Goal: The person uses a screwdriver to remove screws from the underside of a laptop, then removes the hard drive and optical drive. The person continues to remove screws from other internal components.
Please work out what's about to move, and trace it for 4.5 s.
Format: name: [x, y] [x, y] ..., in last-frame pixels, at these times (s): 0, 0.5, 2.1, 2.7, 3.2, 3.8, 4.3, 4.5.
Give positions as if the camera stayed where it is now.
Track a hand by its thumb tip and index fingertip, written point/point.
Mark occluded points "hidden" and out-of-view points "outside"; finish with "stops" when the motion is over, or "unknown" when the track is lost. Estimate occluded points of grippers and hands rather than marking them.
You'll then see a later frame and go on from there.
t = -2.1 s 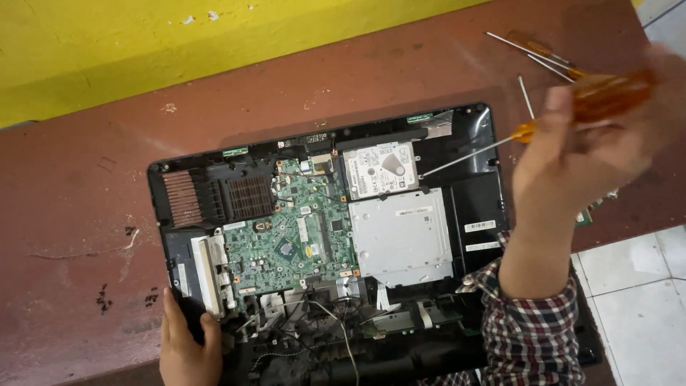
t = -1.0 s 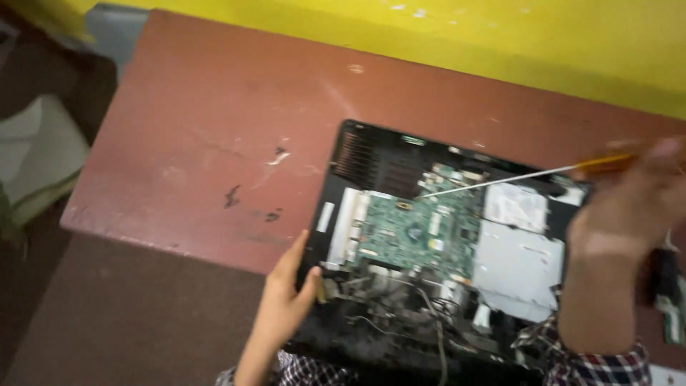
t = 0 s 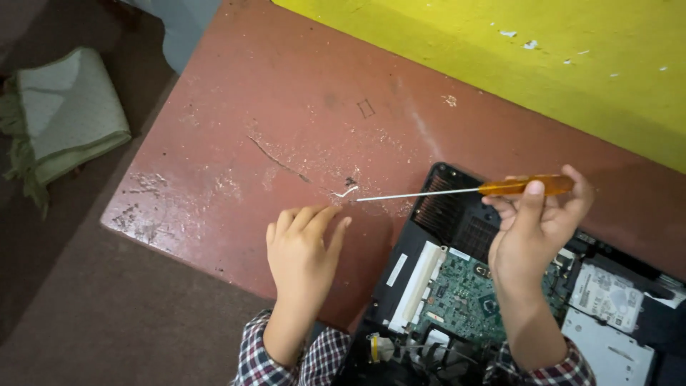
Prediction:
long orange-handled screwdriver: [477, 190] [481, 192] outside outside stops
hard drive with white label: [607, 297] [607, 297] [607, 297] [607, 297] [605, 296] [604, 299] [637, 311] outside
left hand: [345, 220]/[337, 210] [350, 208]/[350, 203] [407, 316]/[405, 286] [581, 300]/[584, 284] [599, 262]/[577, 241] [601, 262]/[579, 240] [603, 264]/[580, 243] [618, 275]/[596, 246]
right hand: [537, 184]/[563, 171] [542, 185]/[567, 172] outside [640, 312]/[631, 298] [613, 306]/[628, 308] [627, 300]/[635, 310] [665, 313]/[664, 307] outside

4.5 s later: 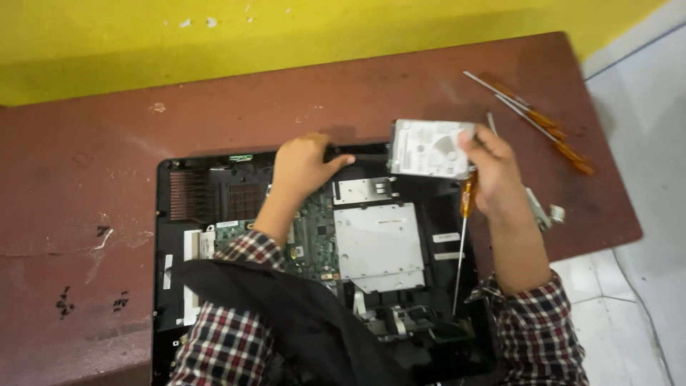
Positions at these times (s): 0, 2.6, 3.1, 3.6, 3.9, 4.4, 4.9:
long orange-handled screwdriver: [464, 220] [520, 369] [521, 368] [594, 237] [517, 187] [489, 185] [484, 161]
open black laptop chassis: [322, 273] [322, 273] [322, 273] [322, 273] [322, 273] [322, 273] [321, 251]
right hand: [457, 135]/[453, 124] [518, 308]/[499, 297] [512, 306]/[498, 293] [685, 279]/[679, 290] [542, 221]/[559, 218] [489, 226]/[481, 210] [465, 277]/[466, 246]

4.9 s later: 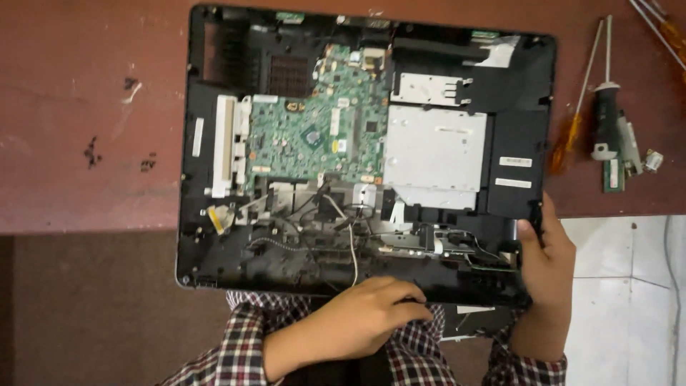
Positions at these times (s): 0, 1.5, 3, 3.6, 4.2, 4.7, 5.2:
open black laptop chassis: [364, 159] [343, 175] [350, 142] [350, 142] [350, 142] [350, 142] [354, 156]
silver optical drive: [435, 157] [445, 163] outside [542, 257] [465, 316] stops
left hand: [397, 316]/[429, 314] [415, 237]/[400, 177] [453, 297]/[486, 284] [445, 303]/[474, 277] [435, 294]/[460, 267] [302, 241]/[278, 190] [171, 205]/[147, 182]
right hand: [525, 219]/[535, 186] [509, 220]/[503, 195] [669, 292]/[679, 280] [478, 268]/[477, 273] [470, 280]/[470, 278] [538, 234]/[536, 223] [514, 228]/[531, 194]

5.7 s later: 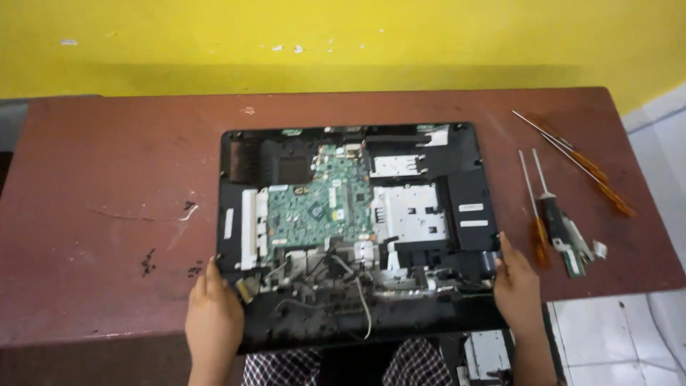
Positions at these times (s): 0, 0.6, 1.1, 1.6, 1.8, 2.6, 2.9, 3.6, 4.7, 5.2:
long orange-handled screwdriver: [536, 214] [536, 214] [536, 214] [536, 214] [536, 214] [536, 214] [536, 214] [536, 214] [532, 220] [549, 236]
open black laptop chassis: [359, 234] [359, 232] [359, 230] [362, 230] [362, 230] [362, 220] [359, 218] [357, 221] [332, 222] [326, 217]
left hand: [224, 288]/[212, 260] [224, 293]/[213, 263] [224, 293]/[214, 264] [225, 291]/[214, 264] [226, 291]/[216, 264] [231, 292]/[217, 272] [228, 291]/[218, 272] [218, 291]/[212, 273] [217, 281]/[199, 273] [217, 280]/[193, 270]
right hand: [500, 265]/[503, 234] [501, 263]/[505, 237] [502, 263]/[506, 236] [503, 263]/[507, 239] [505, 265]/[504, 243] [508, 265]/[504, 258] [510, 267]/[504, 261] [514, 264]/[508, 260] [531, 256]/[558, 255] [587, 272]/[597, 263]

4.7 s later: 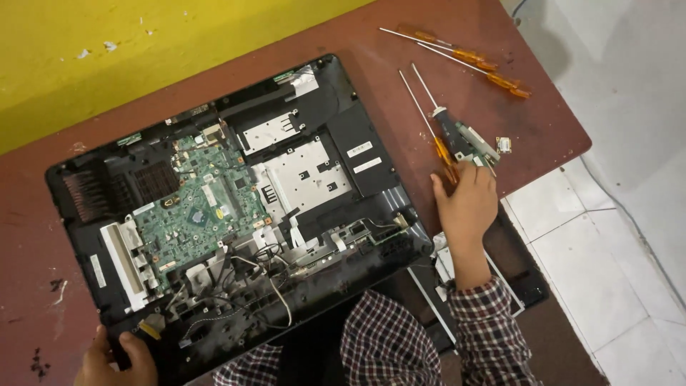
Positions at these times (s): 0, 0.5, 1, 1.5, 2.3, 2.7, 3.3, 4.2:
long orange-handled screwdriver: [434, 136] [443, 151] [636, 261] [520, 185] [375, 246] [401, 258] [341, 266] [309, 247]
narrow green circuit board: [478, 142] [478, 142] [478, 142] [461, 132] [267, 256] [316, 252] [245, 298] [216, 304]
bunch of laptop cables: [249, 264] [249, 264] [249, 264] [249, 264] [249, 264] [246, 265] [208, 231] [201, 239]
left hand: [121, 333]/[99, 332] [123, 331]/[93, 331] [119, 326]/[93, 326] [124, 338]/[95, 327] [205, 336]/[210, 311] [235, 320]/[235, 313] [163, 244]/[130, 230] [267, 348]/[227, 314]
right hand: [436, 176]/[459, 167] [477, 179]/[483, 167] [642, 267]/[646, 259] [468, 150]/[479, 139] [298, 264]/[289, 247] [342, 260]/[337, 245] [269, 299]/[260, 282] [250, 296]/[236, 285]

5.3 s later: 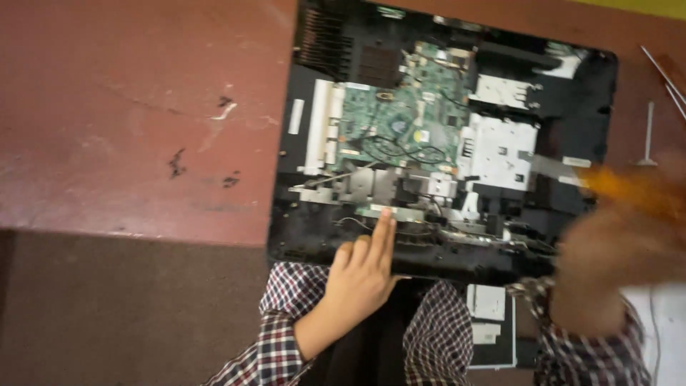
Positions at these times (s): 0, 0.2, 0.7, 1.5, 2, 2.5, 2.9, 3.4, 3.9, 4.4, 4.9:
long orange-handled screwdriver: [584, 177] [365, 92] [283, 116] [454, 199] [516, 271] [525, 289] [525, 289] [509, 266] [497, 256] [568, 258] [558, 253]
narrow green circuit board: [390, 213] [392, 215] [376, 214] [388, 215] [388, 215] [388, 215] [388, 215] [388, 215] [388, 215] [398, 216] [396, 215]
tiny black screw: hidden hidden [195, 102] [313, 145] [342, 213] [342, 219] [339, 217] [339, 213] [338, 215] [410, 184] [403, 184]
left hand: [400, 273]/[390, 223] [406, 274]/[390, 221] [380, 255]/[385, 224] [383, 275]/[375, 244] [336, 214]/[337, 205] [333, 214]/[343, 208] [334, 214]/[350, 210] [337, 217]/[343, 207] [343, 226]/[354, 196] [372, 216]/[389, 203] [366, 217]/[381, 212]
right hand: [611, 195]/[648, 178] [425, 114]/[431, 92] [323, 133]/[329, 109] [529, 237]/[543, 210] [627, 327]/[618, 282] [639, 352]/[626, 304] [636, 351]/[625, 304] [606, 309]/[581, 270] [581, 288]/[548, 261] [646, 302]/[621, 268] [639, 292]/[608, 260]

